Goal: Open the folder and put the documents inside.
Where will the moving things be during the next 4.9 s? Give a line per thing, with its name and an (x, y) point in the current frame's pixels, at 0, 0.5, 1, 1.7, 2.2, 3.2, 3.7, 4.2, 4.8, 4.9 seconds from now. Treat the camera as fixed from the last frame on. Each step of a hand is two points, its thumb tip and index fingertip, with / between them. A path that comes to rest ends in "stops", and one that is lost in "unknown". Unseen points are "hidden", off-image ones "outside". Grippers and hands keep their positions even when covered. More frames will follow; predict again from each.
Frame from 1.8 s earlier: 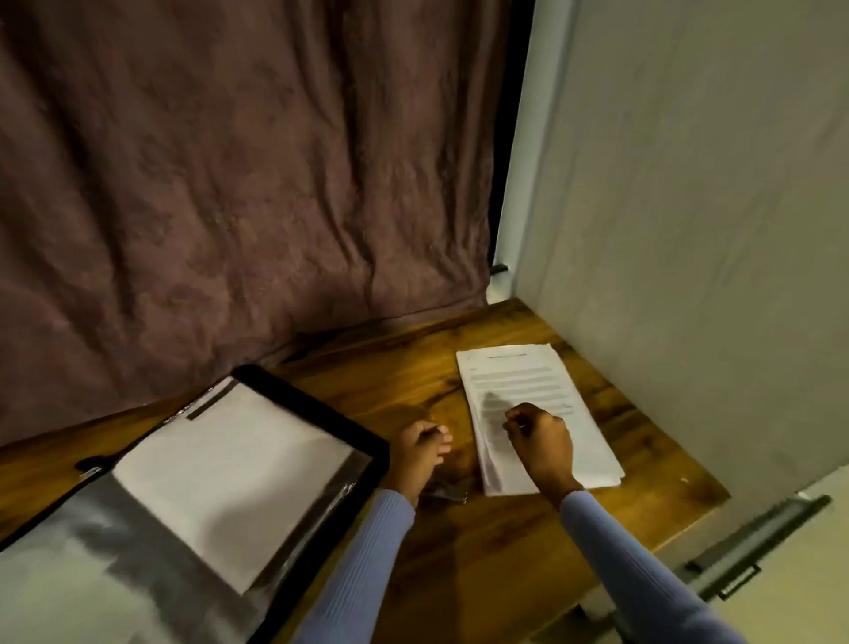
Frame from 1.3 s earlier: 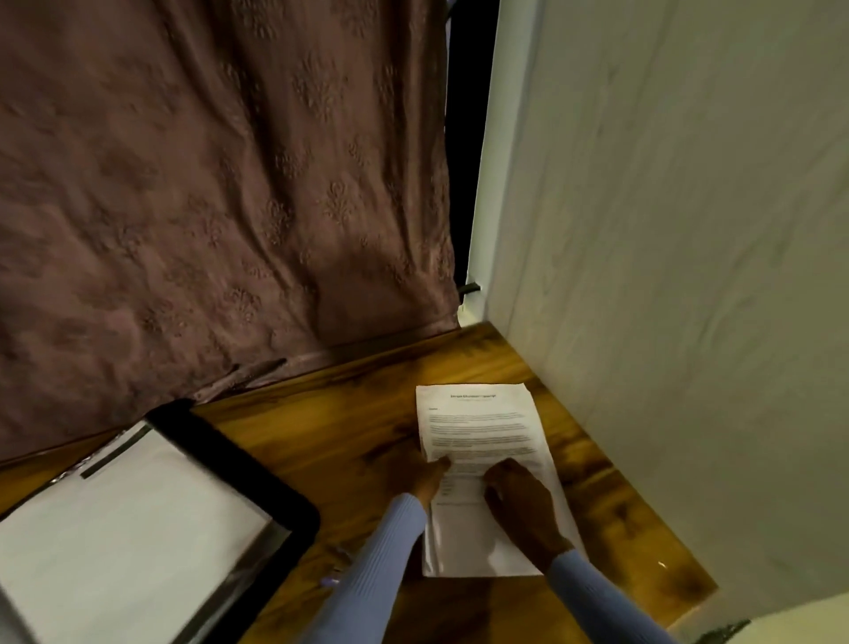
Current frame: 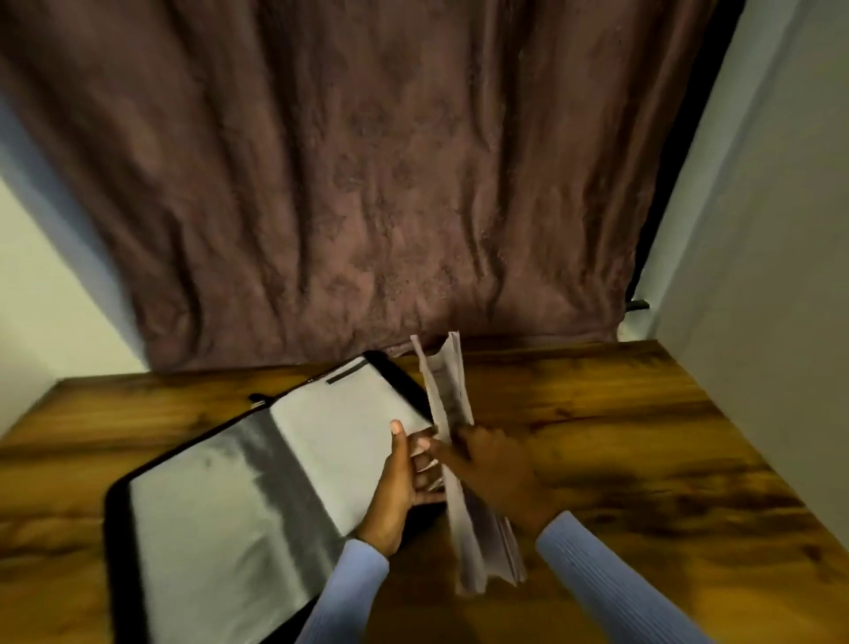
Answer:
stack of printed documents: (462, 465) (338, 598) (342, 641) outside outside outside outside outside outside outside
left hand: (400, 424)/(444, 430) (232, 622)/(240, 612) (193, 641)/(196, 630) outside/(194, 594) outside/(195, 586) outside (202, 623)/(200, 614) outside/(190, 643) outside outside
right hand: (425, 440)/(449, 450) (316, 562)/(329, 530) (306, 595)/(355, 630) outside outside (314, 610)/(302, 577) (333, 618)/(319, 571) outside/(371, 610) outside outside

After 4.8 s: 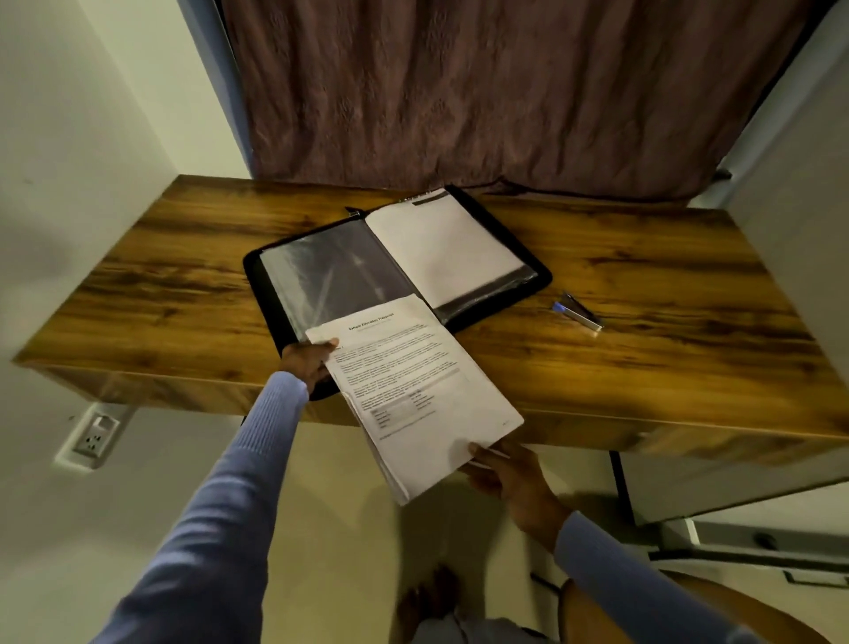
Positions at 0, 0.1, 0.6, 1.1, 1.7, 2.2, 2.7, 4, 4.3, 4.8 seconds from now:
black zip folder: (393, 270) (393, 270) (393, 270) (393, 270) (393, 270) (393, 270) (393, 270) (395, 281) (397, 257) (337, 270)
stack of printed documents: (409, 389) (410, 389) (405, 373) (376, 332) (356, 304) (343, 277) (335, 288) stops
left hand: (340, 346)/(336, 347) (340, 344)/(336, 345) (341, 346)/(336, 344) (340, 342)/(335, 340) (339, 335)/(336, 337) (342, 338)/(344, 334) (309, 348)/(300, 347) (467, 277)/(455, 268) (460, 248)/(457, 255) (319, 296)/(325, 293)
right hand: (469, 448)/(471, 435) (467, 449)/(469, 436) (459, 431)/(465, 419) (420, 376)/(428, 375) (392, 348)/(394, 345) (370, 318)/(374, 320) (419, 328)/(418, 327) (526, 247)/(532, 259) (512, 195)/(520, 191) (327, 267)/(325, 241)

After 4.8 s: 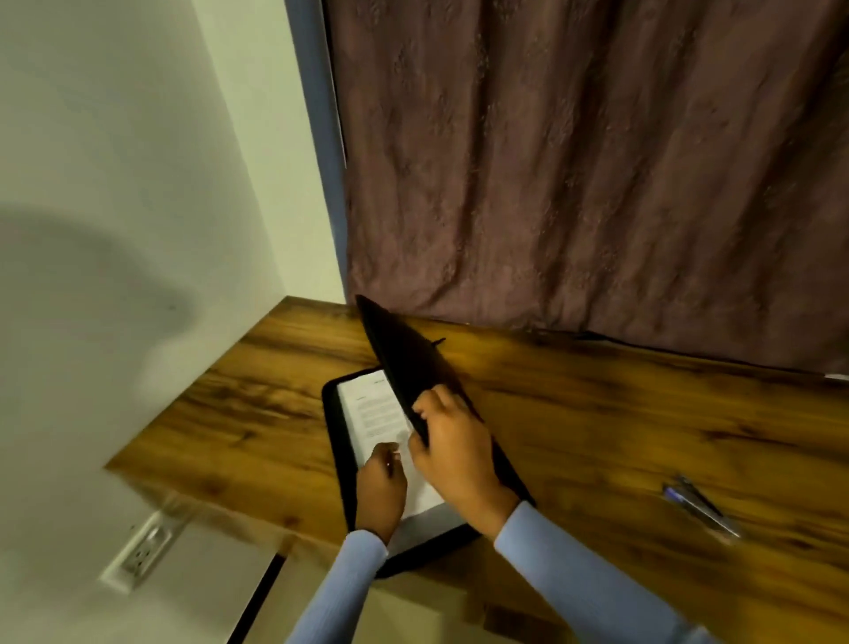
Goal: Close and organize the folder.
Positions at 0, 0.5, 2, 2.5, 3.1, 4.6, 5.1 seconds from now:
black zip folder: (418, 432) (451, 445) (496, 437) (495, 433) (486, 432) stops
left hand: (394, 454)/(400, 449) (411, 483)/(403, 447) (363, 393)/(367, 384) (374, 377)/(382, 379) (365, 421)/(372, 426) (387, 503)/(391, 499) (388, 481)/(388, 492)
right hand: (411, 437)/(414, 410) (483, 528)/(482, 518) (389, 365)/(400, 376) (380, 362)/(393, 364) (379, 360)/(393, 363) (392, 501)/(387, 482) (394, 490)/(395, 482)

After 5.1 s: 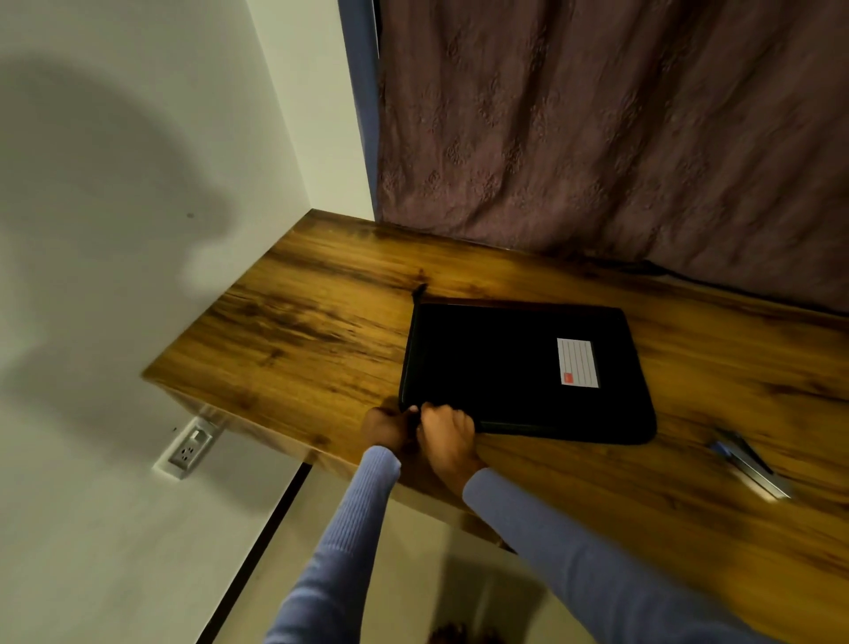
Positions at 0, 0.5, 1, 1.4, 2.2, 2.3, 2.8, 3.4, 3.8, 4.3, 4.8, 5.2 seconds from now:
black zip folder: (525, 370) (515, 365) (510, 373) (501, 371) (500, 370) (498, 372) (503, 372) (497, 363) (506, 368) (506, 357) stops
silver and blue stapler: (751, 466) (751, 466) (751, 466) (751, 466) (751, 466) (751, 466) (751, 466) (751, 466) (751, 466) (751, 466) (715, 450) (605, 382)
left hand: (420, 409)/(419, 419) (401, 393)/(380, 391) (600, 453)/(606, 417) (560, 458)/(596, 419) (612, 453)/(618, 411) (608, 456)/(613, 414) (504, 417)/(495, 353) (531, 422)/(489, 383) (513, 443)/(516, 367) (548, 423)/(509, 362) (558, 430)/(515, 366) (557, 427)/(512, 363)
right hand: (425, 418)/(426, 410) (604, 457)/(606, 448) (626, 451)/(618, 446) (659, 451)/(656, 448) (646, 357)/(649, 357) (645, 346)/(649, 347) (598, 401)/(612, 387) (600, 395)/(599, 362) (540, 412)/(561, 385) (563, 381)/(572, 374) (723, 460)/(730, 424) (609, 375)/(601, 365)

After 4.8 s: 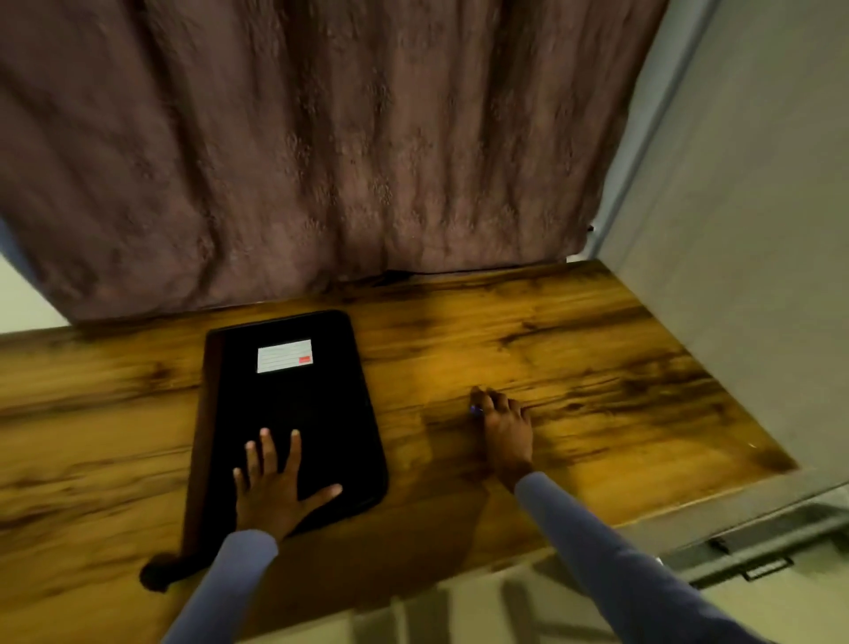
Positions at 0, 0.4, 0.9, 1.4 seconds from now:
silver and blue stapler: (486, 409) (390, 394) (398, 389) (397, 389)
left hand: (341, 484)/(294, 429) (336, 484)/(288, 428) (331, 494)/(285, 430) (325, 498)/(283, 432)
right hand: (488, 419)/(482, 387) (386, 391)/(377, 384) (387, 378)/(408, 373) (388, 385)/(409, 376)

